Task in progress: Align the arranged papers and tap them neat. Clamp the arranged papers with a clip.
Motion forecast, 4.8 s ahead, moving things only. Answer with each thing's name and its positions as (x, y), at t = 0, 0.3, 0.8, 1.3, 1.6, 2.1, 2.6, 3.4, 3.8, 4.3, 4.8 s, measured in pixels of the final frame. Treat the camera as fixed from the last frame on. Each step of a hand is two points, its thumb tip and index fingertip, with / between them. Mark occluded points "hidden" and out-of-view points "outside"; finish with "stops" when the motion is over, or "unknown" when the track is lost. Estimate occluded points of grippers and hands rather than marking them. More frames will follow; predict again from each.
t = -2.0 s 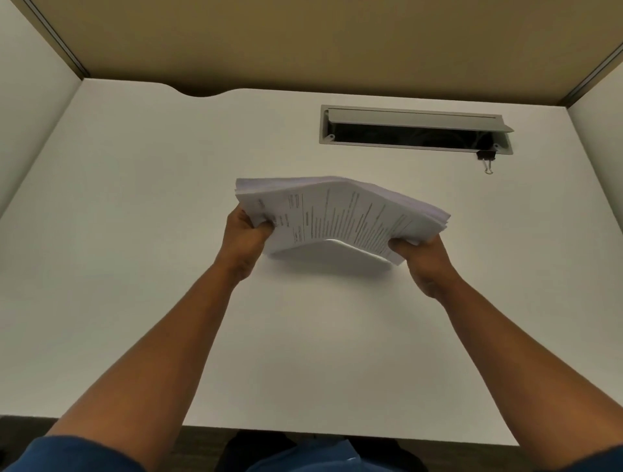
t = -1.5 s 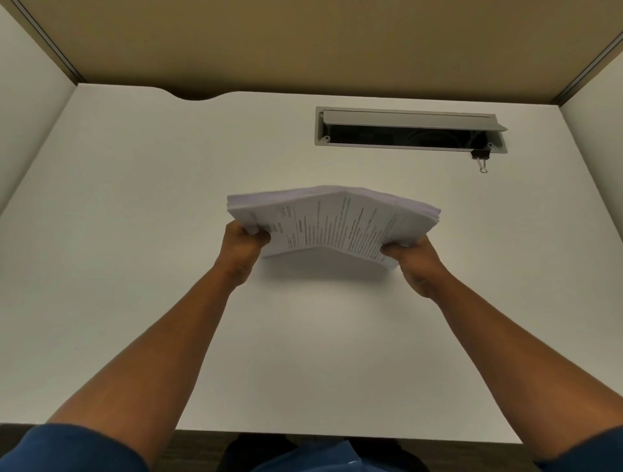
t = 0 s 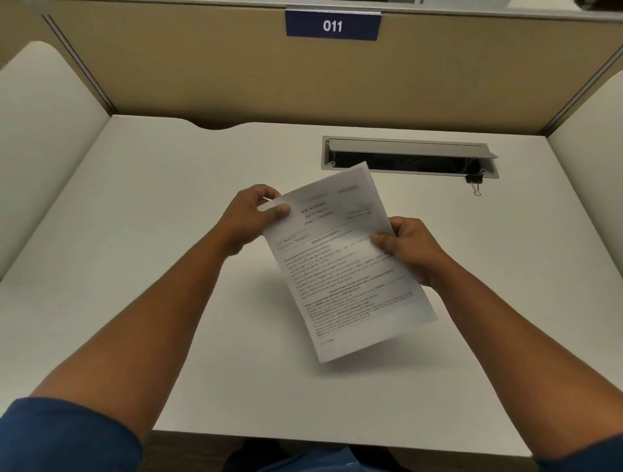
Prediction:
stack of printed white papers: (343, 261) (343, 255) (335, 248) (333, 245) (333, 250) (331, 252) stops
left hand: (288, 206)/(282, 204) (310, 237)/(315, 228) (310, 252)/(314, 234) (303, 243)/(301, 233) (304, 243)/(294, 230) (304, 240)/(284, 218) (307, 247)/(310, 222) (325, 258)/(314, 222) (325, 259)/(314, 221) (325, 260)/(314, 221) (380, 223)/(375, 202)
right hand: (373, 237)/(367, 231) (375, 238)/(372, 232) (365, 244)/(363, 231) (362, 243)/(364, 230) (360, 245)/(367, 227) (357, 243)/(383, 211) (352, 240)/(361, 219) (338, 248)/(354, 220) (335, 251)/(352, 219) (336, 252)/(352, 219) (392, 228)/(409, 206)

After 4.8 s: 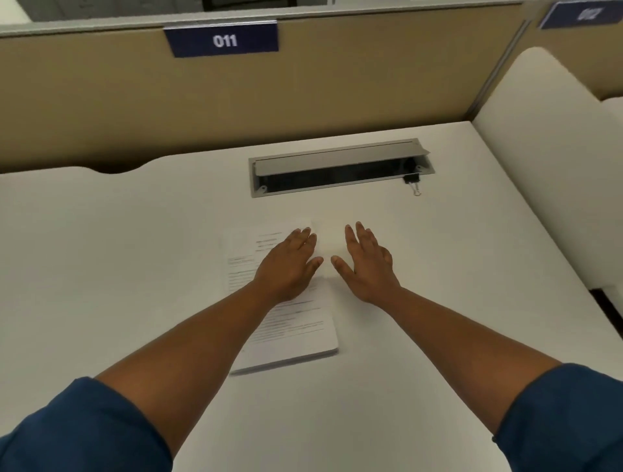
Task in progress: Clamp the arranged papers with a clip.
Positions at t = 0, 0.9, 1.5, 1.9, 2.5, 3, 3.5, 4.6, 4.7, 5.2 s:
black binder clip: (412, 179) (412, 179) (411, 177) (407, 190) (313, 252) (277, 283) (276, 286) (261, 266) (257, 269) (257, 271)
left hand: (320, 255)/(312, 230) (406, 205)/(401, 182) (407, 201)/(403, 183) (399, 215)/(405, 197) (311, 283)/(316, 263) (272, 322)/(279, 296) (273, 325)/(279, 299) (250, 278)/(258, 284) (248, 275)/(255, 278) (249, 260)/(256, 260)
right hand: (335, 257)/(349, 227) (420, 196)/(425, 189) (412, 191)/(414, 195) (395, 205)/(397, 209) (309, 269)/(308, 276) (279, 304)/(276, 315) (277, 310)/(275, 318) (270, 285)/(270, 285) (268, 279)/(270, 280) (270, 279)/(263, 280)

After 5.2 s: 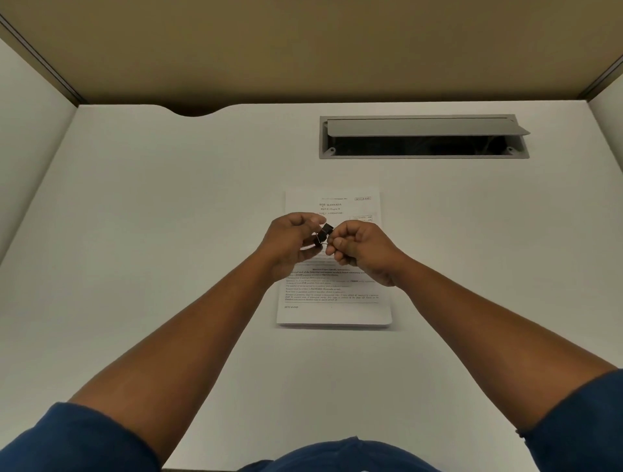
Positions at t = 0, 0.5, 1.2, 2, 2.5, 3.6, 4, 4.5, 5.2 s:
black binder clip: (324, 234) (329, 244) (330, 245) (318, 234) (319, 221) (321, 215) (322, 213) (323, 214) (310, 173)
left hand: (318, 222)/(325, 222) (326, 236)/(326, 236) (325, 250)/(324, 237) (311, 231)/(310, 225) (312, 224)/(301, 203) (299, 234)/(300, 215) (300, 203)/(294, 208) (289, 196)/(292, 202) (291, 197)/(297, 201)
right hand: (336, 244)/(329, 243) (340, 243)/(324, 230) (325, 232)/(329, 235) (323, 221)/(320, 227) (322, 210)/(322, 215) (322, 202)/(326, 214) (324, 203)/(328, 211) (326, 202)/(328, 211) (312, 165)/(314, 162)

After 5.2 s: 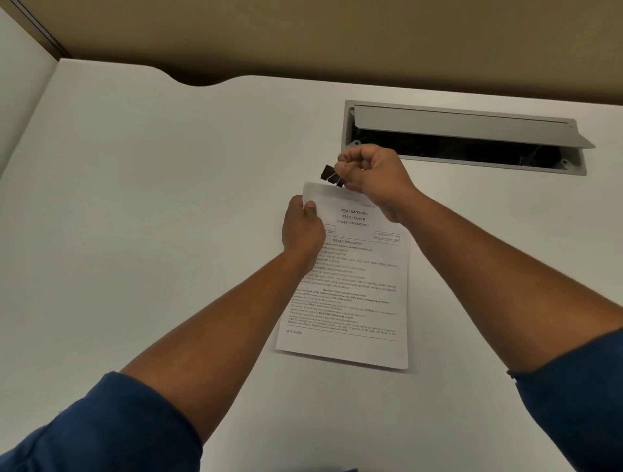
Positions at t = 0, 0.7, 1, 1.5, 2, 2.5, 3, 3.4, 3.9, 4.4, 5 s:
stack of printed white papers: (349, 273) (349, 277) (349, 278) (349, 278) (348, 278) (348, 279) (348, 280) (351, 272) (339, 268) (336, 250) (306, 215)
black binder clip: (332, 176) (321, 189) (318, 190) (318, 189) (317, 190) (318, 190) (315, 190) (306, 188) (284, 190) (285, 166) (257, 146)
left hand: (306, 200)/(312, 204) (308, 202)/(315, 208) (309, 202)/(315, 207) (309, 202)/(315, 206) (309, 202)/(314, 207) (310, 203)/(315, 207) (310, 202)/(315, 206) (300, 202)/(306, 203) (295, 220)/(279, 214) (299, 274)/(299, 255) (269, 265)/(266, 242)
right hand: (336, 168)/(339, 163) (318, 171)/(322, 175) (315, 172)/(317, 177) (316, 173)/(318, 177) (314, 176)/(316, 177) (315, 175)/(317, 178) (308, 178)/(324, 163) (363, 215)/(437, 179) (371, 260)/(371, 248) (367, 258)/(374, 238) (345, 243)/(349, 224)

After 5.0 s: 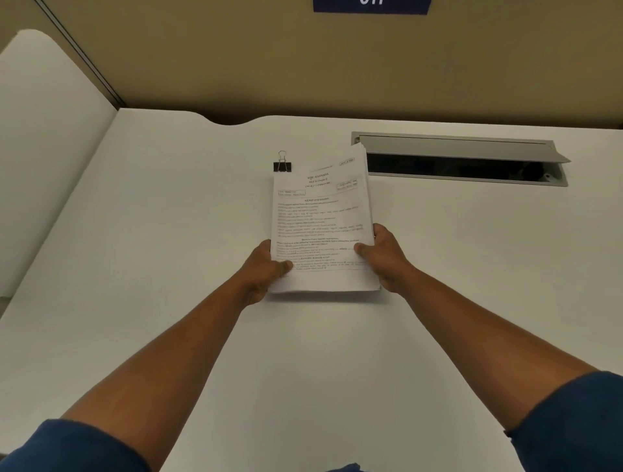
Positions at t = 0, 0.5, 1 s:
stack of printed white papers: (322, 225) (308, 178) (309, 163)
black binder clip: (282, 166) (280, 125) (285, 111)
left hand: (291, 266)/(288, 247) (276, 209)/(263, 187) (277, 186)/(259, 165)
right hand: (357, 246)/(360, 230) (337, 207)/(349, 180) (339, 187)/(342, 173)

